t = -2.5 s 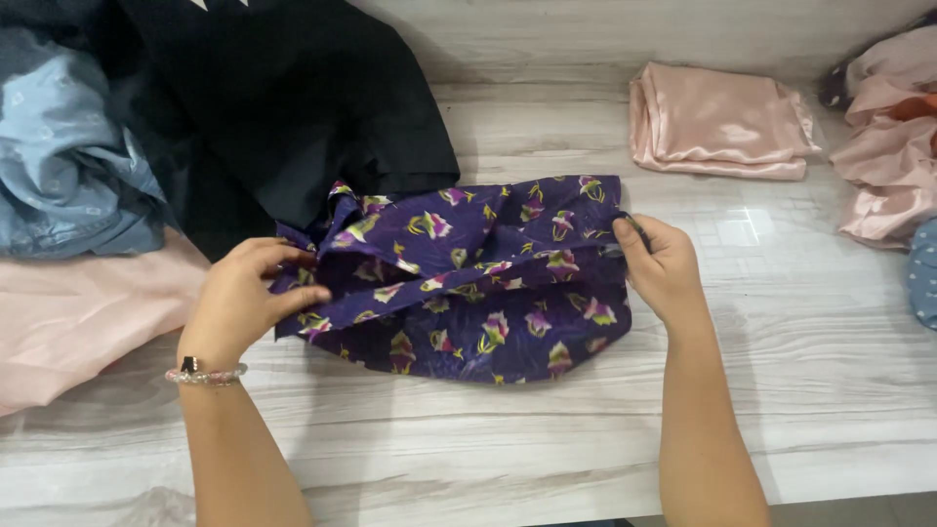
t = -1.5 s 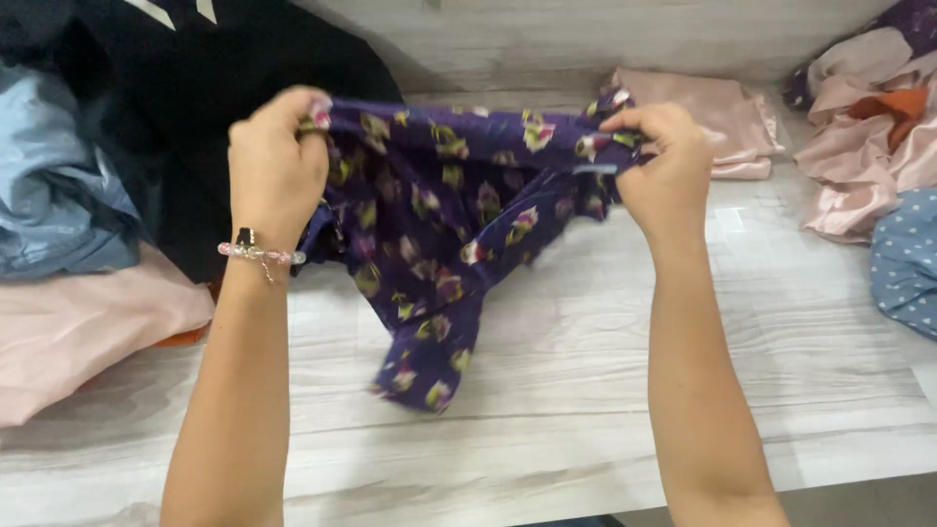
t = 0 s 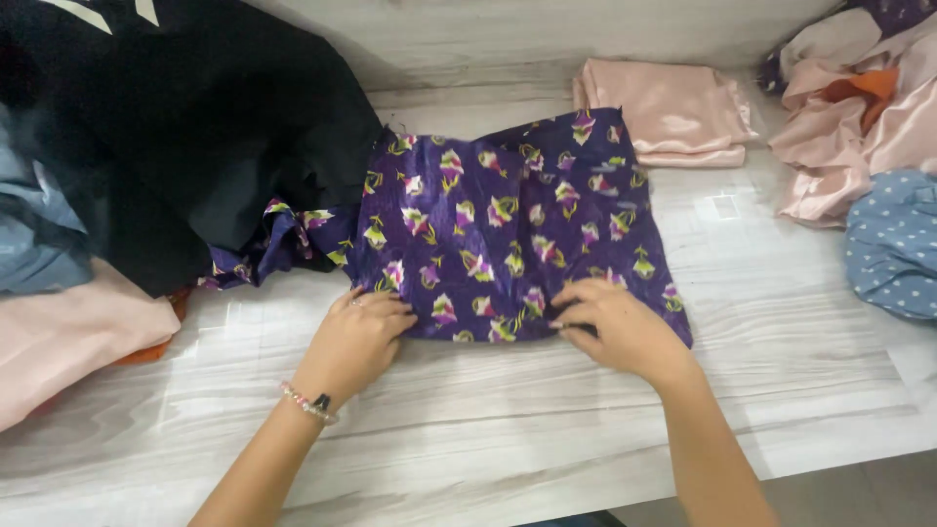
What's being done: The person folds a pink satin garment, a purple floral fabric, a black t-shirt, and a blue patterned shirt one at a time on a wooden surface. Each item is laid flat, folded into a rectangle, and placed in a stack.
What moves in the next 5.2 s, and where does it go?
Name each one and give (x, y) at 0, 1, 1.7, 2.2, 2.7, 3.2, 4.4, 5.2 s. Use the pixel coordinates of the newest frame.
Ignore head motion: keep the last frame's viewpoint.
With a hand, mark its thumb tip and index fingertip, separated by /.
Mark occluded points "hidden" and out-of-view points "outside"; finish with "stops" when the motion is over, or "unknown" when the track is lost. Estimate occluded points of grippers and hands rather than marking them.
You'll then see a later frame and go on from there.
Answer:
purple floral fabric: (505, 234) (476, 376) (465, 378) (481, 366) (484, 364) (462, 345) (456, 315) (470, 350)
left hand: (400, 335)/(413, 312) (396, 367)/(412, 308) (343, 358)/(337, 303) (362, 326)/(358, 311) (343, 313)/(333, 299) (322, 311)/(280, 260) (311, 228)/(314, 223) (275, 396)/(326, 364)
right hand: (566, 328)/(557, 314) (513, 259)/(493, 233) (552, 205)/(557, 199) (547, 276)/(535, 250) (570, 261)/(569, 246) (508, 280)/(502, 226) (554, 210)/(562, 164) (647, 352)/(622, 347)

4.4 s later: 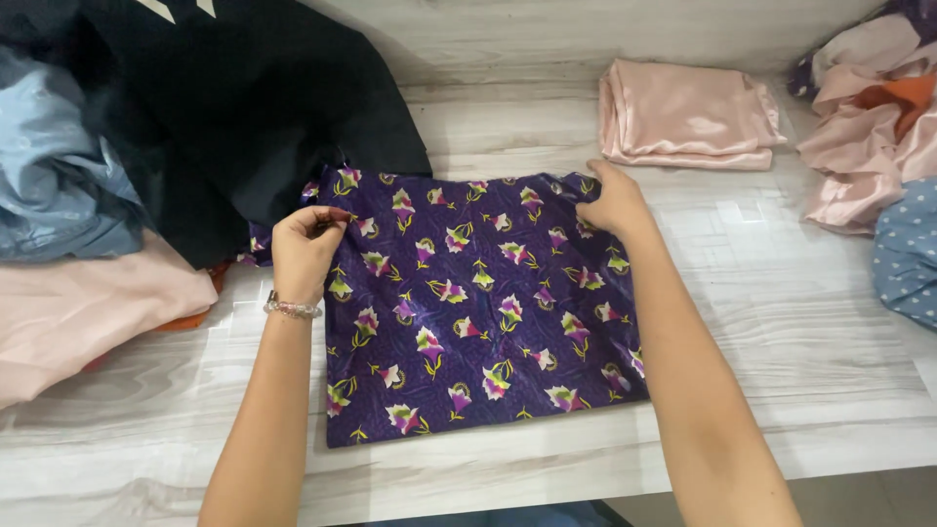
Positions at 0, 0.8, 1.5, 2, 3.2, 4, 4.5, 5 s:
purple floral fabric: (480, 307) (487, 343) (515, 347) (536, 360) (576, 342) (582, 328) (748, 185) (772, 71)
left hand: (344, 220)/(347, 216) (308, 377)/(356, 349) (378, 395)/(359, 322) (491, 348)/(472, 252) (540, 382)/(546, 317) (485, 369)/(481, 283) (609, 246)/(614, 157) (652, 150)/(649, 95)
right hand: (581, 207)/(590, 160) (672, 350)/(647, 343) (455, 408)/(471, 333) (558, 299)/(521, 275) (609, 331)/(636, 266) (599, 349)/(608, 277) (736, 249)/(749, 193) (751, 143)/(772, 122)

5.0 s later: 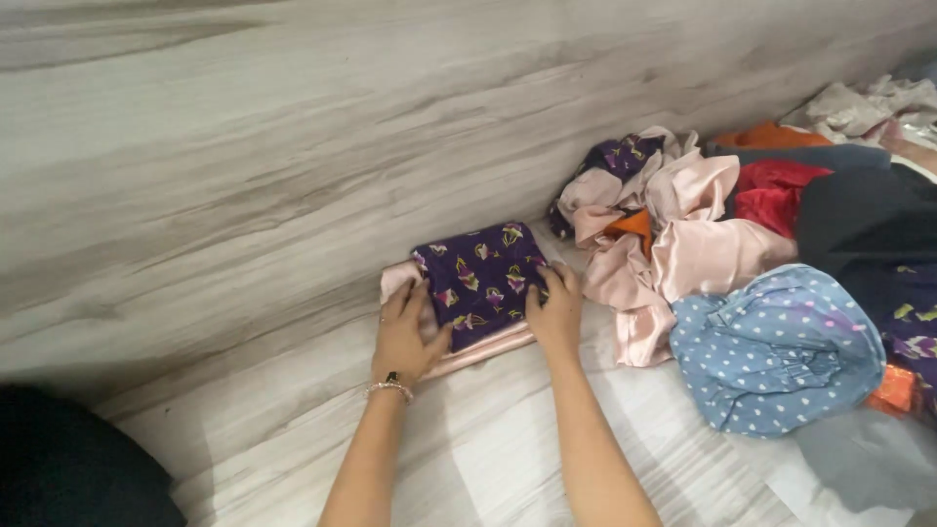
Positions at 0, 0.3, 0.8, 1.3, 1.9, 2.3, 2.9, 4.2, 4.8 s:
purple floral fabric: (483, 281) (478, 285) (486, 302) (473, 290) stops
black t-shirt with white print: (66, 468) (66, 468) (66, 468) (66, 468) (160, 509) (238, 444) (386, 463) outside outside
left hand: (444, 327)/(418, 280) (431, 333)/(432, 289) (372, 387)/(368, 360) outside outside outside outside outside outside
right hand: (527, 285)/(534, 263) (532, 295)/(534, 276) (446, 329)/(438, 310) (109, 495)/(105, 435) (353, 468)/(343, 438) (307, 477)/(282, 449) (477, 420)/(467, 409) (596, 508)/(584, 486) (358, 525)/(333, 488)

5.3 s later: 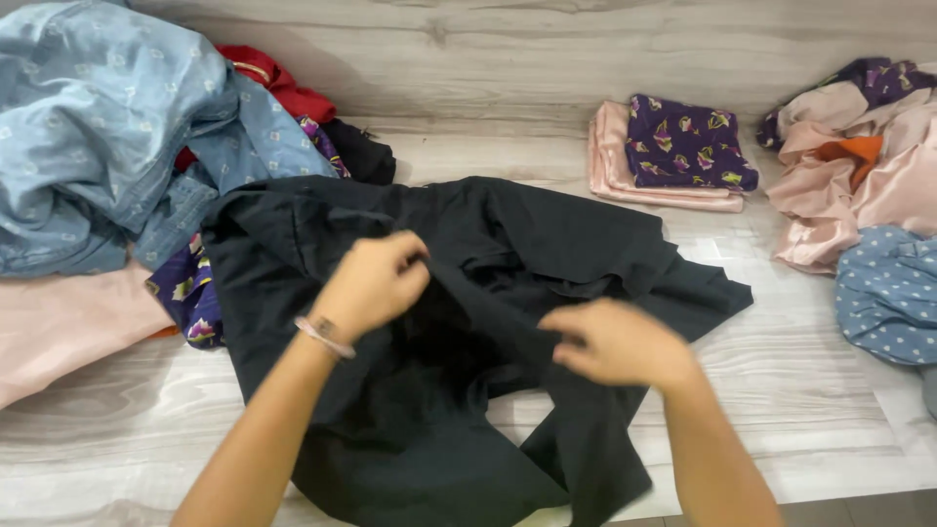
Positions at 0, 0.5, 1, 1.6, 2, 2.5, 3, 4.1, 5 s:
black t-shirt with white print: (447, 329) (448, 295) (438, 310) (436, 345) (451, 344) (468, 324) (463, 305) (469, 333) (476, 346)
left hand: (421, 265)/(421, 254) (471, 396)/(480, 321) (335, 417)/(376, 340) (409, 491)/(426, 476) (395, 250)/(397, 208) (427, 176)/(437, 162) (402, 170)/(398, 149) (346, 200)/(328, 159) (308, 311)/(316, 288)
right hand: (558, 356)/(545, 329) (551, 319)/(540, 294) (579, 299)/(583, 261) (589, 383)/(566, 367) (647, 201)/(645, 185) (601, 213)/(608, 192) (613, 193)/(610, 173) (609, 237)/(611, 217) (673, 299)/(668, 289)

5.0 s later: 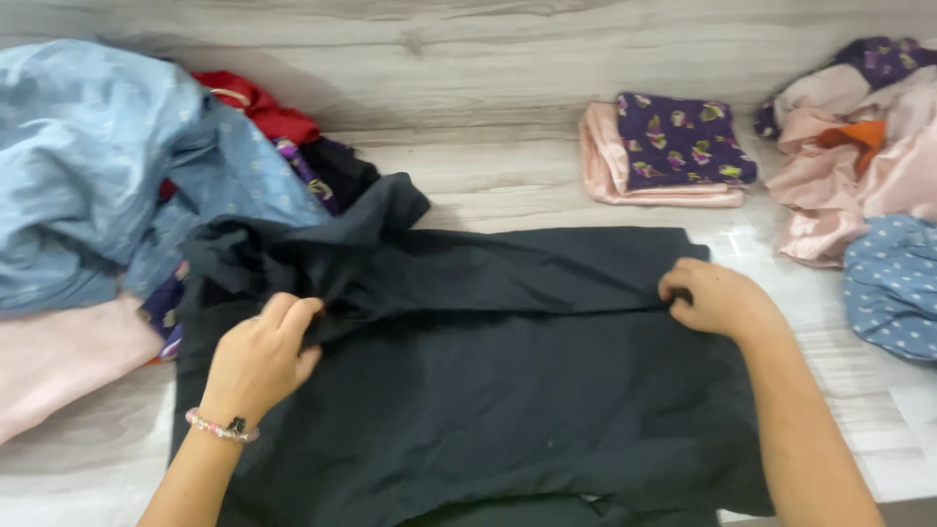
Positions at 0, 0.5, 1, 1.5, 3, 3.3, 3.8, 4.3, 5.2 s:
black t-shirt with white print: (476, 359) (473, 376) (487, 360) (473, 368) (454, 357) (445, 351) (452, 356) (450, 356) (447, 302)
left hand: (304, 334)/(310, 311) (197, 277)/(212, 221) (204, 214)/(201, 207) (208, 258)/(209, 245) (378, 307)/(375, 244) (465, 321)/(472, 268) (417, 256)/(398, 236) (344, 256)/(318, 208) (390, 287)/(387, 241)
right hand: (680, 299)/(674, 289) (398, 302)/(341, 261) outside/(364, 508) (518, 298)/(491, 278) (644, 265)/(622, 262) (645, 294)/(636, 261) (629, 251)/(634, 235) (598, 251)/(595, 215) (608, 313)/(595, 267)

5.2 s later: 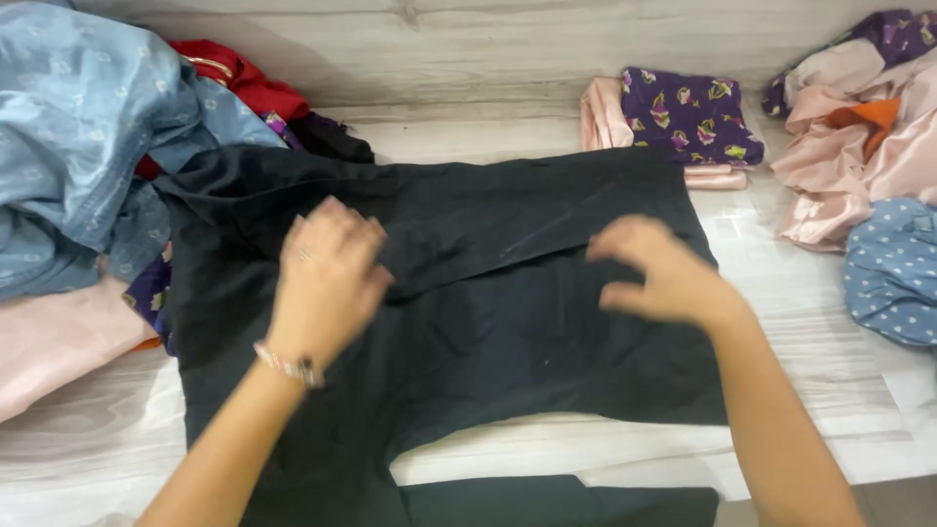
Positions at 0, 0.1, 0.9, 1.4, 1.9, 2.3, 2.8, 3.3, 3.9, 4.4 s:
black t-shirt with white print: (447, 300) (447, 300) (453, 295) (438, 262) (436, 274) (445, 262) (434, 262) (440, 284) (431, 274) (432, 271)
left hand: (382, 280)/(378, 231) (456, 393)/(456, 341) (411, 439)/(451, 416) (411, 282)/(434, 274) (310, 472)/(358, 348) (218, 369)/(216, 337) (176, 329)/(177, 317) (347, 332)/(340, 291) (318, 311)/(300, 295) (316, 309)/(308, 308)
right hand: (608, 304)/(595, 257) (608, 400)/(587, 348) (690, 399)/(680, 382) (599, 283)/(597, 255) (490, 436)/(452, 426) (452, 154)/(442, 135) (468, 332)/(442, 297) (345, 203)/(330, 192) (673, 185)/(657, 181) (675, 227)/(694, 188)

